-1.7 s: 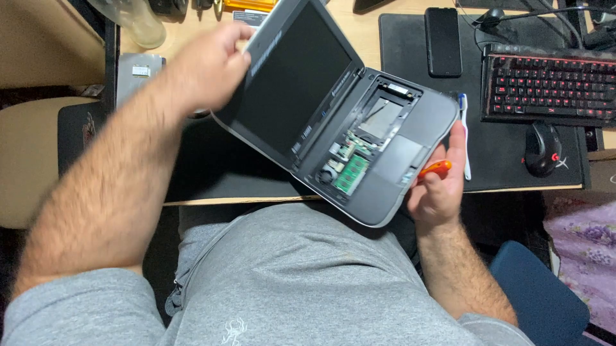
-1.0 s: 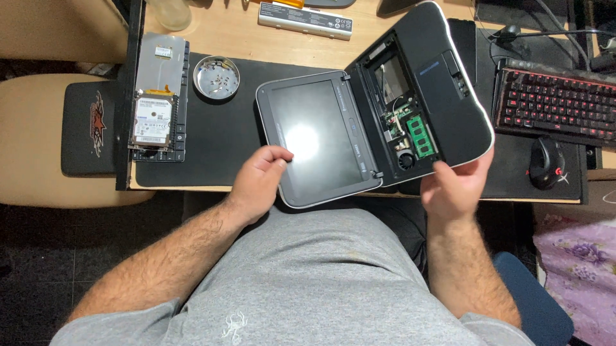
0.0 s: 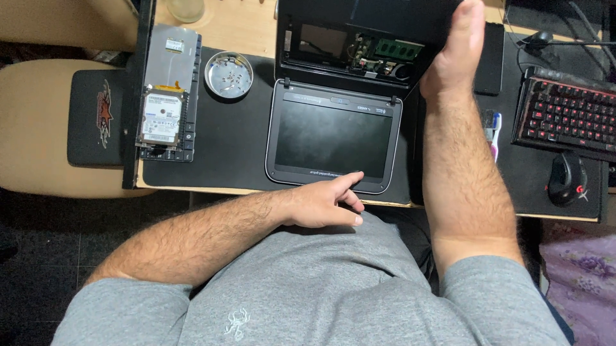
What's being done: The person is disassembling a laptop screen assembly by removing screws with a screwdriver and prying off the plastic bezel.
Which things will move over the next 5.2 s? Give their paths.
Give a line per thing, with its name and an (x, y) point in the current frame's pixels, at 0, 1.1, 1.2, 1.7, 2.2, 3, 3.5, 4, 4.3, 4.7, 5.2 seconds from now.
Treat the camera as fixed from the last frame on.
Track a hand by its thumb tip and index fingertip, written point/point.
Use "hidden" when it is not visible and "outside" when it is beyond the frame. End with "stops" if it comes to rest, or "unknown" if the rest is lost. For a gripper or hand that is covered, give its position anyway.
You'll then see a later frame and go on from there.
left hand: (359, 222)/(361, 171) (363, 146)/(367, 129) (362, 147)/(365, 130) stops
right hand: (468, 4)/(450, 3) (404, 99)/(422, 83) (404, 98)/(422, 84) (409, 98)/(424, 84) (399, 99)/(410, 85) (404, 104)/(421, 81) (408, 105)/(425, 82) (400, 97)/(414, 80) (398, 96)/(418, 80) (401, 96)/(420, 85) (405, 97)/(424, 78)

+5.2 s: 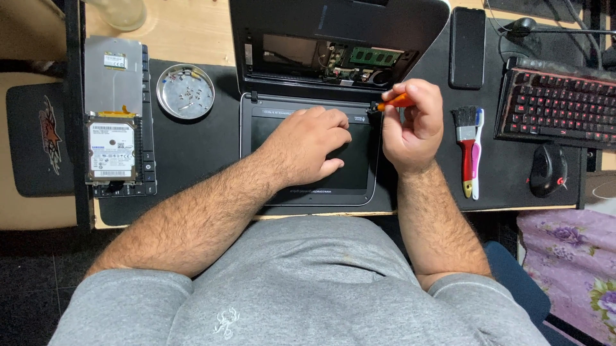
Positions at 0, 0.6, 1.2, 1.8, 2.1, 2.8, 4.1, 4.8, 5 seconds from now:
orange screwdriver: (393, 102) (391, 105) (393, 103) (393, 105) (398, 107) (384, 119) (448, 89) (453, 24) (483, 22)
left hand: (341, 163)/(345, 141) (342, 164)/(344, 141) (341, 164)/(344, 141) (341, 164)/(345, 141) (342, 162)/(346, 140) (347, 133)/(347, 126) (351, 152)/(353, 144) (349, 156)/(348, 148) (349, 159)/(348, 148)
right hand: (385, 104)/(405, 86) (375, 107)/(399, 89) (383, 107)/(410, 88) (378, 107)/(401, 85) (388, 107)/(410, 86) (380, 121)/(408, 105) (429, 88)/(431, 87) (440, 22)/(449, 32) (474, 31)/(471, 9)

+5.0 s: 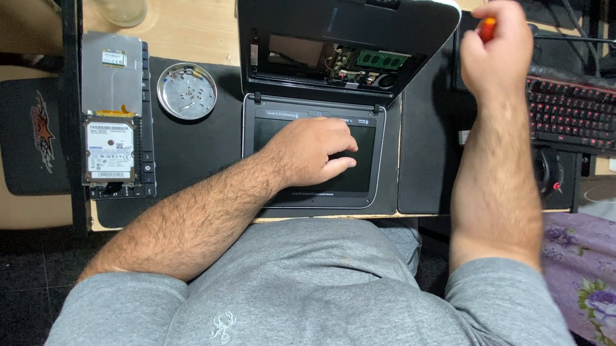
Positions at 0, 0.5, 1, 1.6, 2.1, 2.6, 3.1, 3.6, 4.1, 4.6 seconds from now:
small gray laptop: (324, 99) (318, 113) (317, 115) (319, 109) stops
orange screwdriver: (487, 29) (394, 198) (398, 207) (382, 207) (389, 211) (382, 206) (392, 207) (392, 209) (390, 210) (383, 209)
left hand: (352, 163)/(352, 152) (342, 181)/(345, 162) stops
right hand: (478, 37)/(476, 16) (392, 201)/(409, 192) (389, 210)/(405, 203) (379, 211)/(382, 204) (378, 212)/(385, 203) (386, 206)/(382, 203) (386, 210)/(398, 199) (395, 215)/(395, 204) (399, 216)/(390, 205) (381, 218)/(386, 208)

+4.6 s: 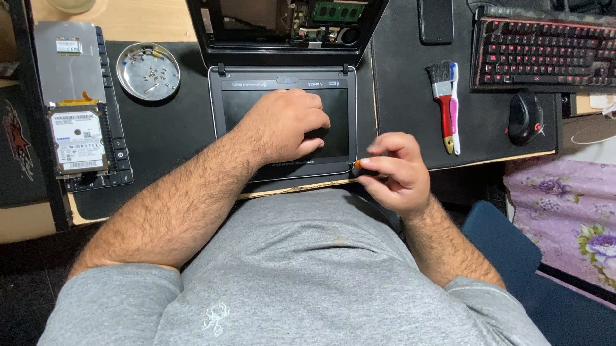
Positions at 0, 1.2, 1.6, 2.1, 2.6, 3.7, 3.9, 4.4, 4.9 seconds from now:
right hand: (360, 174)/(363, 162) (364, 169)/(366, 157) (361, 166)/(361, 157) (361, 167)/(362, 158) (358, 164)/(359, 157) (365, 163)/(363, 155) stops

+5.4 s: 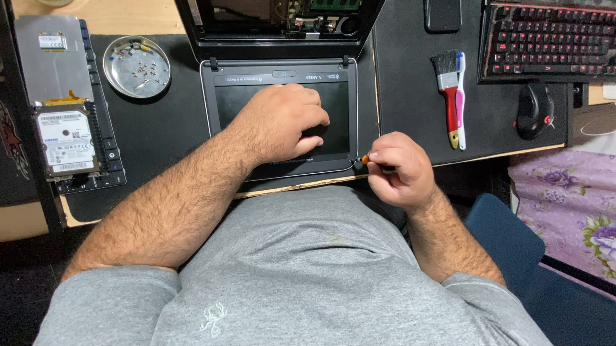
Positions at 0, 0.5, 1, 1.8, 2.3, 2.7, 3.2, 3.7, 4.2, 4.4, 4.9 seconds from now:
small gray laptop: (281, 70) (281, 71) (280, 71) (280, 71) (277, 81) (276, 83) (275, 84) (275, 86) (276, 85) (275, 85) (279, 68)

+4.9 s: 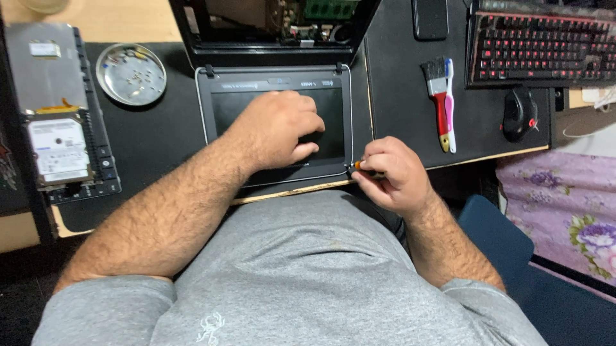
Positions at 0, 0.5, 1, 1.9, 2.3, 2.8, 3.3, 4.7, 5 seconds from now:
orange screwdriver: (362, 166) (361, 166) (361, 166) (361, 164) (371, 164) (359, 161) (347, 161) hidden hidden
left hand: (319, 149)/(311, 130) (317, 147)/(315, 129) (317, 148)/(314, 130) (316, 149)/(311, 131) (328, 167)/(324, 148) (337, 164)/(329, 158) (342, 164)/(333, 164) (335, 154)/(332, 153) (334, 156)/(329, 153)
right hand: (356, 172)/(361, 166) (361, 164)/(358, 162) (361, 168)/(358, 162) (365, 165)/(359, 162) (375, 166)/(381, 169) (365, 164)/(371, 168) (337, 164)/(334, 156) (416, 8)/(417, 7) outside

